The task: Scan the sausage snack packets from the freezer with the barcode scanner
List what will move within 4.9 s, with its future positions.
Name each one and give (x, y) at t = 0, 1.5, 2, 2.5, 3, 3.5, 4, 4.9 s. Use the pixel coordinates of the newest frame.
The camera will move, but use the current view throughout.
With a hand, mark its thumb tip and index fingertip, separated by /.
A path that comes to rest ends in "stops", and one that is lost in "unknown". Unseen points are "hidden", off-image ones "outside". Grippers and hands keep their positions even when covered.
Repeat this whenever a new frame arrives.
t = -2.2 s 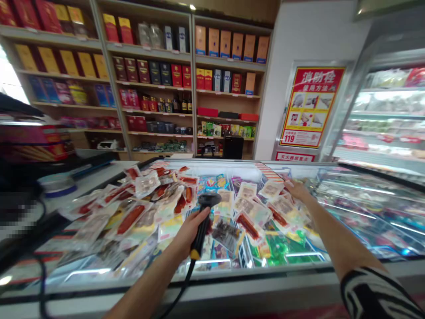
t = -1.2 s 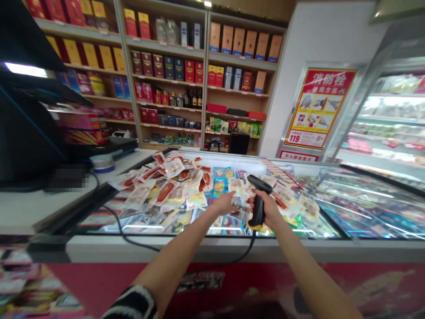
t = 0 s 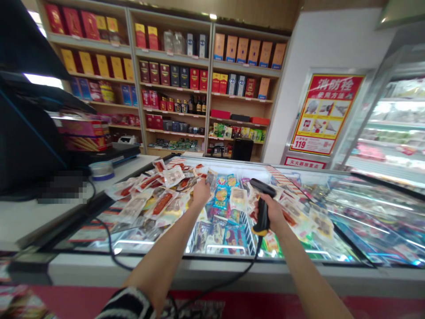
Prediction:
black and yellow barcode scanner: (263, 203) (263, 209) (265, 211) (262, 209) (282, 204) (303, 214) (290, 214) (258, 215)
clear packet of dark snack: (211, 180) (185, 183) (185, 183) (185, 183) hidden hidden hidden hidden
small white snack packet: (238, 198) (228, 190) (224, 191) (224, 190) (219, 187) (214, 201) stops
red sausage packet: (254, 215) (254, 215) (254, 215) (254, 215) (254, 215) (254, 215) (252, 214) (226, 185)
left hand: (208, 184)/(210, 183) (229, 194)/(228, 191) (226, 193)/(225, 193) (225, 193)/(224, 190) (218, 183)/(215, 183) (247, 207)/(241, 198) (249, 216)/(248, 208) (218, 192)/(222, 181)
right hand: (260, 195)/(258, 199) (262, 196)/(256, 202) (263, 198)/(258, 207) (259, 194)/(255, 203) (275, 196)/(275, 205) (297, 205)/(296, 212) (285, 206)/(281, 209) (253, 202)/(250, 211)

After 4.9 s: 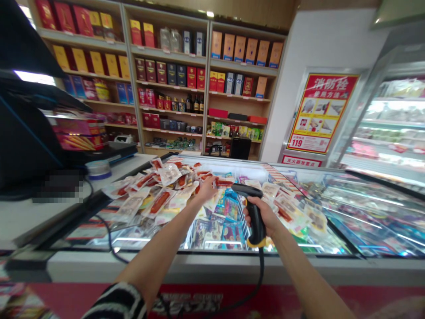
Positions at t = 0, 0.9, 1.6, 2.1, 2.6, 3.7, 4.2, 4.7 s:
black and yellow barcode scanner: (254, 211) (285, 206) (254, 208) (262, 205) (254, 206) (290, 204) (267, 205) (252, 205)
red sausage packet: (224, 183) (207, 181) hidden hidden hidden hidden hidden hidden
large pale snack packet: hidden (261, 202) (223, 193) (221, 191) (220, 191) (203, 190) stops
small white snack packet: (252, 184) (252, 184) hidden hidden hidden (253, 186) (237, 170) (222, 168)
left hand: (215, 190)/(219, 179) (256, 203)/(246, 197) (213, 180)/(218, 179) (213, 178)/(217, 176) (216, 178)/(221, 177) (251, 186)/(249, 185) (232, 177)/(232, 177) (217, 174)/(217, 173)
right hand: (249, 198)/(246, 207) (282, 196)/(280, 202) (248, 197)/(246, 205) (255, 194)/(253, 200) (247, 196)/(244, 203) (287, 194)/(285, 201) (264, 193)/(261, 199) (247, 191)/(244, 197)

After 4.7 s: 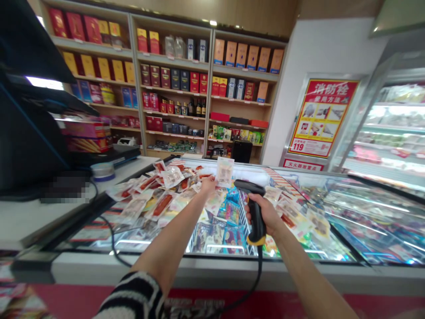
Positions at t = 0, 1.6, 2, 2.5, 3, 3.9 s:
black and yellow barcode scanner: (254, 208) (283, 213) (260, 211) (268, 207) (294, 210) (269, 212)
small white snack packet: (224, 171) (208, 179) (208, 179) hidden hidden hidden
red sausage packet: hidden hidden (235, 186) (230, 187) (226, 188) (226, 188)
clear packet of brown snack: hidden hidden hidden hidden (271, 218) (235, 192)
right hand: (250, 195)/(247, 201) (279, 201)/(277, 208) (257, 197)/(254, 206) (264, 195)/(262, 202) (290, 200)/(290, 207) (264, 198)/(262, 205)

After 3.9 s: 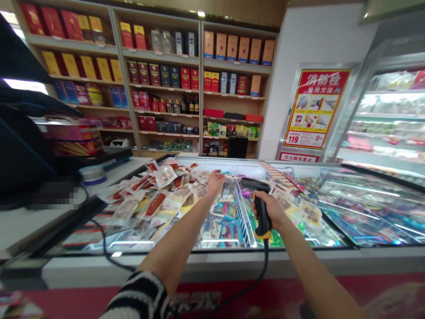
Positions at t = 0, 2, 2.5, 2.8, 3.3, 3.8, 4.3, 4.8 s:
black and yellow barcode scanner: (260, 205) (290, 207) (263, 208) (267, 204) (301, 209) (310, 215) (283, 211) (263, 209)
clear packet of brown snack: (228, 188) (201, 182) stops
small white snack packet: hidden hidden (231, 170) (221, 172) (204, 175) stops
red sausage packet: (278, 210) (278, 210) (278, 210) (278, 210) (278, 210) (281, 212) (247, 191) (231, 179)
right hand: (255, 192)/(253, 199) (287, 196)/(286, 202) (259, 196)/(256, 203) (263, 192)/(262, 199) (296, 198)/(296, 204) (305, 204)/(302, 210) (278, 199)/(276, 205) (258, 195)/(255, 202)

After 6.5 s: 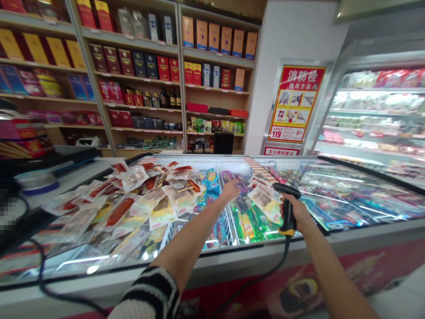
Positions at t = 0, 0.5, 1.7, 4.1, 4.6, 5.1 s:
black and yellow barcode scanner: (288, 206) (280, 209) (263, 200) (281, 199) (290, 202) (279, 203)
large pale snack packet: (265, 201) hidden (197, 182) (206, 187) stops
red sausage packet: hidden hidden hidden (260, 190) (261, 188) (249, 184)
right hand: (283, 195)/(282, 200) (274, 197)/(273, 205) (257, 190)/(257, 196) (276, 189)/(276, 195) (286, 192)/(285, 197) (274, 192)/(273, 198)

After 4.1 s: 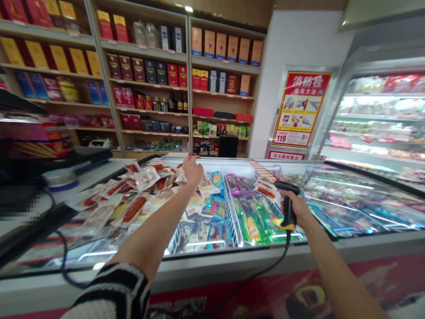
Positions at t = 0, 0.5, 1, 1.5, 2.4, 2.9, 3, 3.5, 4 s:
black and yellow barcode scanner: (288, 202) (297, 205) (286, 206) (257, 205) (301, 203) (307, 206) (307, 206) (269, 207) (260, 210)
red sausage packet: (266, 192) (267, 190) (255, 187) (230, 180) (223, 179) stops
red sausage packet: (268, 185) (268, 185) (268, 185) (268, 185) (268, 185) (275, 190) (274, 190) (242, 187) (233, 185)
right hand: (282, 192)/(283, 197) (292, 195)/(291, 200) (281, 195)/(280, 201) (253, 192)/(250, 199) (297, 193)/(297, 199) (303, 196)/(302, 201) (302, 196)/(301, 201) (265, 195)/(263, 202) (255, 196)/(254, 203)

